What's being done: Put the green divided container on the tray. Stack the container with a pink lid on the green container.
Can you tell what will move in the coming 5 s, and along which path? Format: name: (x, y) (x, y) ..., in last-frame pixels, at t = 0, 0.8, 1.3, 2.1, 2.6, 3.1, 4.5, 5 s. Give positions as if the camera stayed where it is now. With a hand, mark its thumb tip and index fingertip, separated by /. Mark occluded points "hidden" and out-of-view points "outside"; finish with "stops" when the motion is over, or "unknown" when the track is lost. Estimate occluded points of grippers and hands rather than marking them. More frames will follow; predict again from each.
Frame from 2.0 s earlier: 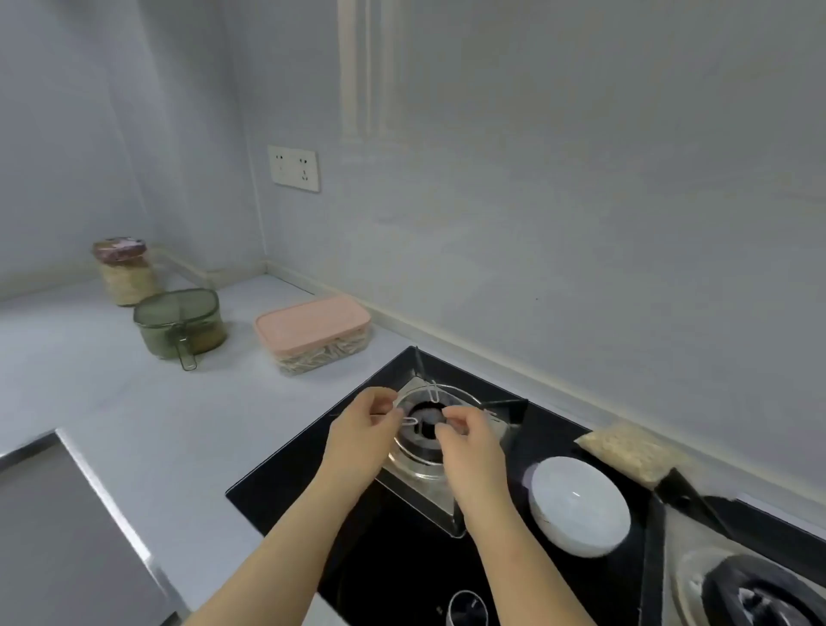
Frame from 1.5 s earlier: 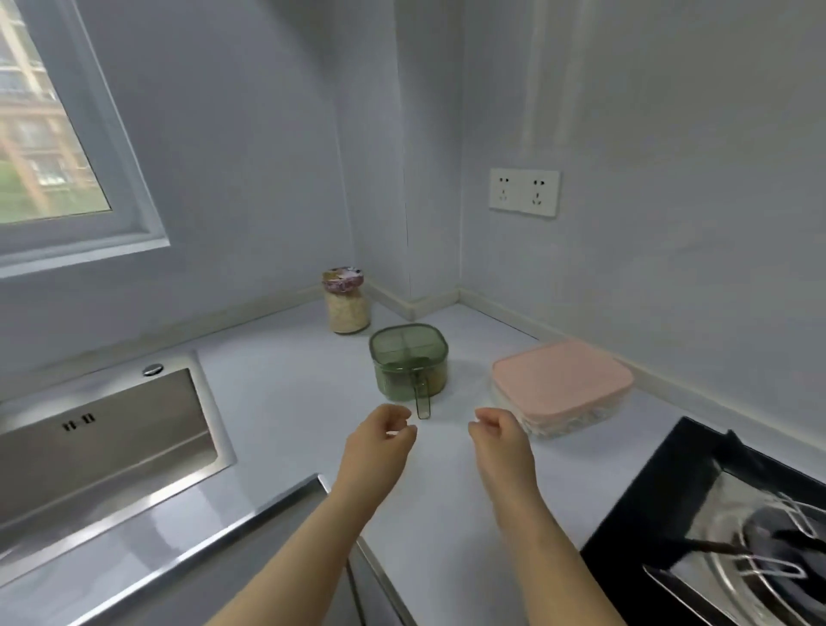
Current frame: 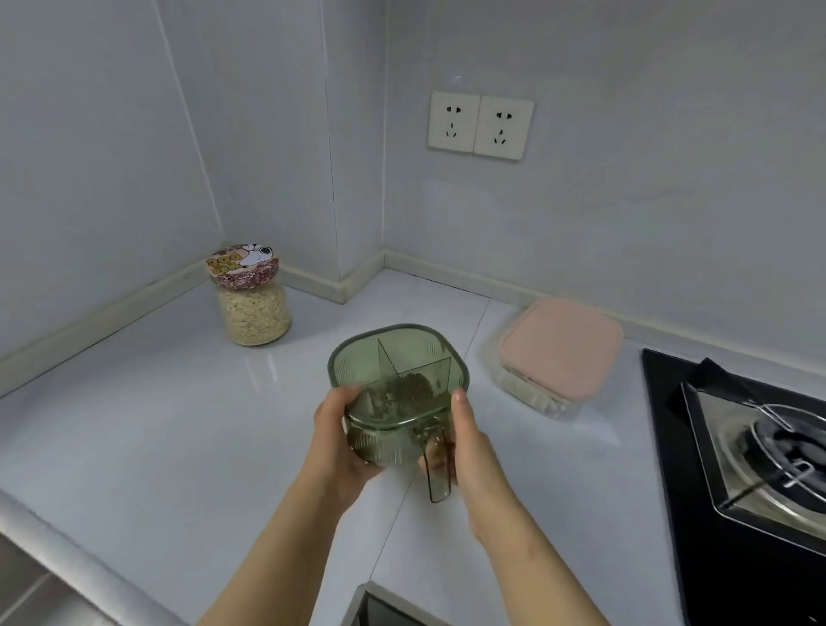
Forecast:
green divided container with handle: (398, 390) outside hidden outside outside outside hidden hidden
left hand: (362, 387)/(385, 389) outside unknown
right hand: (456, 390)/(429, 444) outside unknown

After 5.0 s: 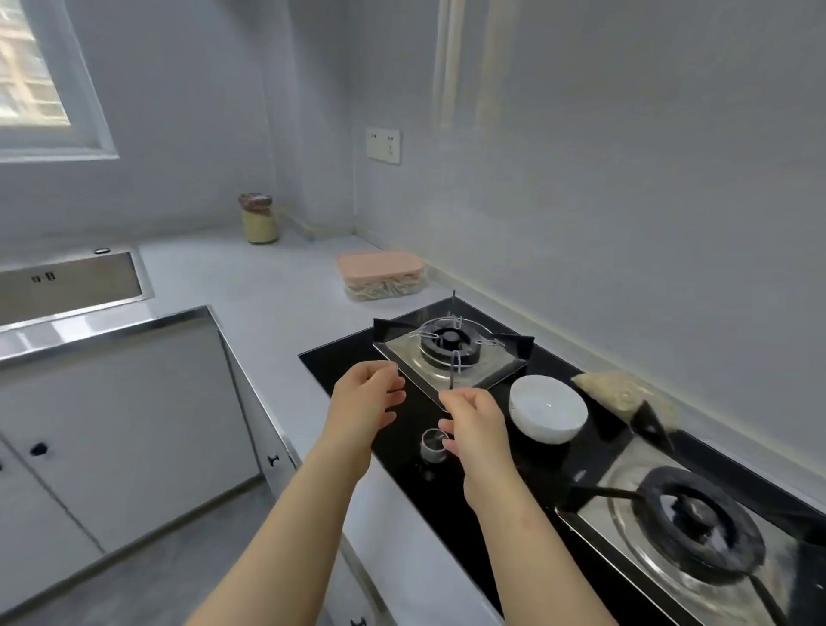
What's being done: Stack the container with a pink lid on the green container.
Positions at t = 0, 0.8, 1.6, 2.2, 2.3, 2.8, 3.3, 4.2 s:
clear food container with pink lid: (381, 274) (381, 274) (381, 274) (378, 269) (379, 269) (373, 266) (360, 233) (416, 409)
left hand: (395, 367)/(402, 364) (279, 262)/(286, 265) (341, 268)/(342, 275) (349, 268)/(341, 267) (350, 266)/(344, 267) (342, 260)/(340, 266) (334, 228)/(333, 235) (410, 357)/(418, 358)
right hand: (441, 392)/(444, 392) (314, 276)/(313, 277) (360, 272)/(358, 272) (372, 274)/(374, 276) (370, 272)/(375, 279) (356, 266)/(351, 271) (347, 234)/(347, 241) (418, 441)/(416, 452)

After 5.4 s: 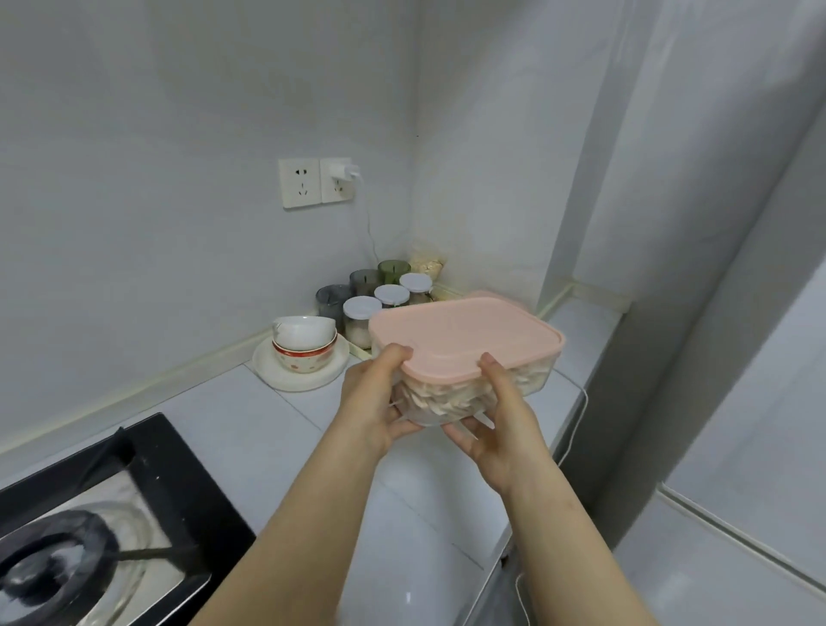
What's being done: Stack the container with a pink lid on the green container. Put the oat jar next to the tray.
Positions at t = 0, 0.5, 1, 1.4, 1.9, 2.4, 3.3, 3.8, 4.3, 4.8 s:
clear food container with pink lid: (465, 354) (504, 285) (505, 278) (506, 280) (520, 270) (493, 284) hidden hidden hidden hidden
left hand: (413, 353)/(413, 356) (476, 285)/(450, 299) (481, 288)/(457, 300) (483, 309)/(465, 303) (468, 289)/(466, 285) (279, 350)/(280, 342) unknown
right hand: (476, 356)/(473, 354) (547, 303)/(544, 311) (537, 305)/(536, 308) (529, 309)/(529, 313) (505, 296)/(499, 299) (327, 333)/(317, 336) unknown

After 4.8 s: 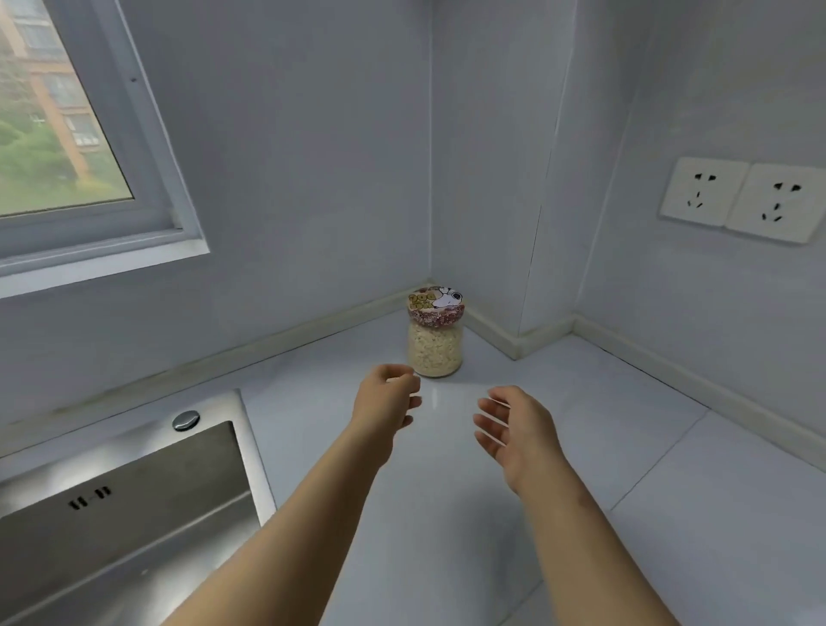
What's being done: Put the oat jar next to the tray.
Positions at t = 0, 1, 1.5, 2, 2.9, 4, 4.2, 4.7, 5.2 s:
glass oat jar with cartoon lid: (435, 333) (440, 331) (462, 337) (488, 315) hidden hidden hidden hidden hidden
left hand: (414, 379)/(417, 371) (460, 316)/(435, 287) (451, 301)/(428, 280) (506, 312)/(478, 286) unknown
right hand: (490, 392)/(483, 393) (484, 361)/(480, 358) (500, 326)/(492, 334) (551, 314)/(503, 310) unknown

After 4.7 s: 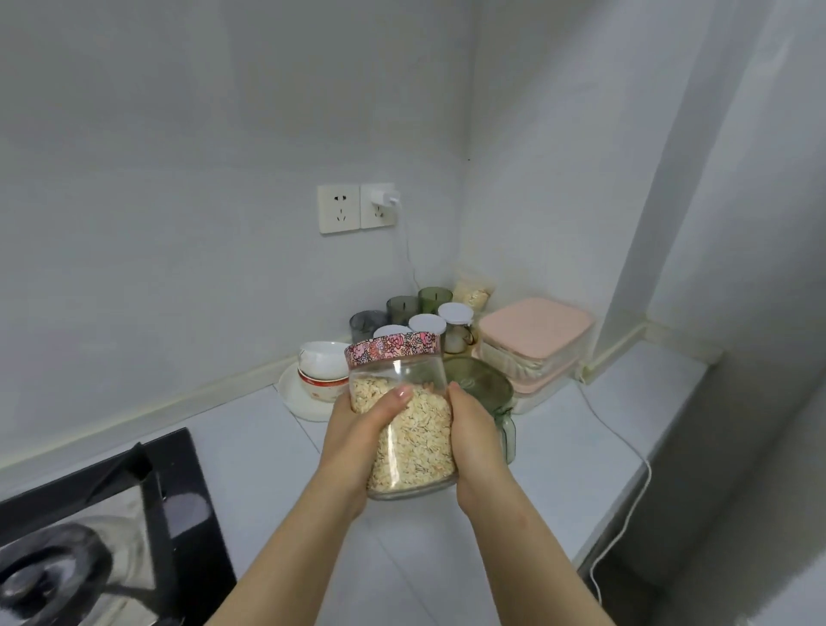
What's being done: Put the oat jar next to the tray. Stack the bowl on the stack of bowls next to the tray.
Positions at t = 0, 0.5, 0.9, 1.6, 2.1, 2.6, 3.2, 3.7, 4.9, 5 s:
glass oat jar with cartoon lid: (403, 416) (401, 388) (383, 406) (392, 409) (386, 416) (384, 414) (384, 407) (386, 397) (388, 404) (388, 404)
left hand: (421, 397)/(401, 378) (442, 359)/(418, 354) (437, 396)/(380, 362) (434, 410)/(379, 364) (417, 417)/(369, 374) (415, 417)/(367, 375) (413, 405)/(357, 375) (413, 403)/(356, 372) outside outside
right hand: (447, 385)/(419, 392) (452, 359)/(436, 364) (434, 354)/(414, 365) (420, 353)/(416, 357) (398, 374)/(393, 361) (397, 370)/(392, 356) (395, 376)/(393, 360) (407, 377)/(402, 361) outside outside

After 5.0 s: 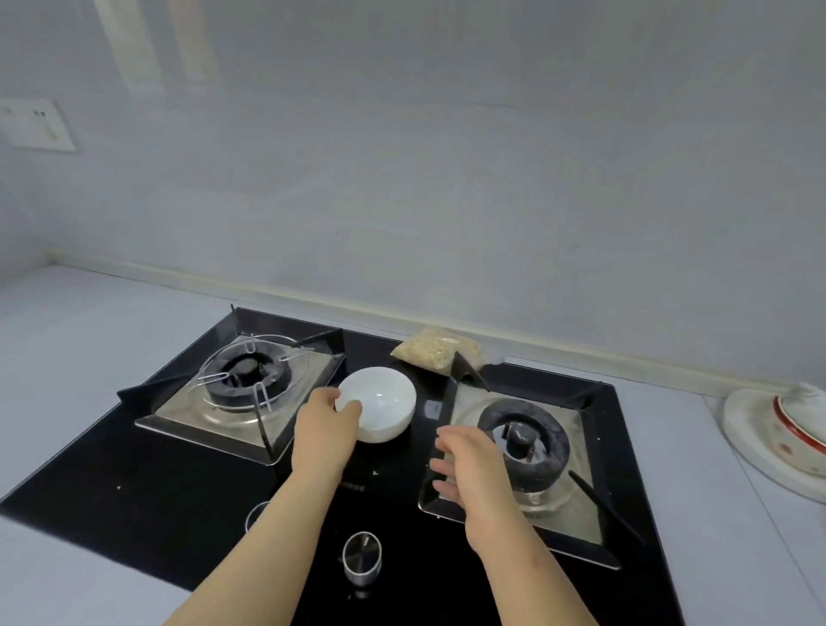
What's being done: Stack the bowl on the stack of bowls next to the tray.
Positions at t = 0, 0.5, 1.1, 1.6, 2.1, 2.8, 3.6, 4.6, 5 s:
white bowl: (377, 403) (372, 401) (518, 381) outside outside outside outside outside outside
left hand: (355, 398)/(341, 387) (342, 414)/(339, 400) (475, 372)/(472, 360) (773, 392)/(768, 374) outside (802, 407)/(789, 394) outside/(806, 384) (754, 352)/(761, 357) (590, 329)/(596, 335)
right hand: (442, 435)/(436, 429) (427, 420)/(423, 417) (558, 386)/(555, 379) outside outside outside outside outside (677, 355)/(665, 357)

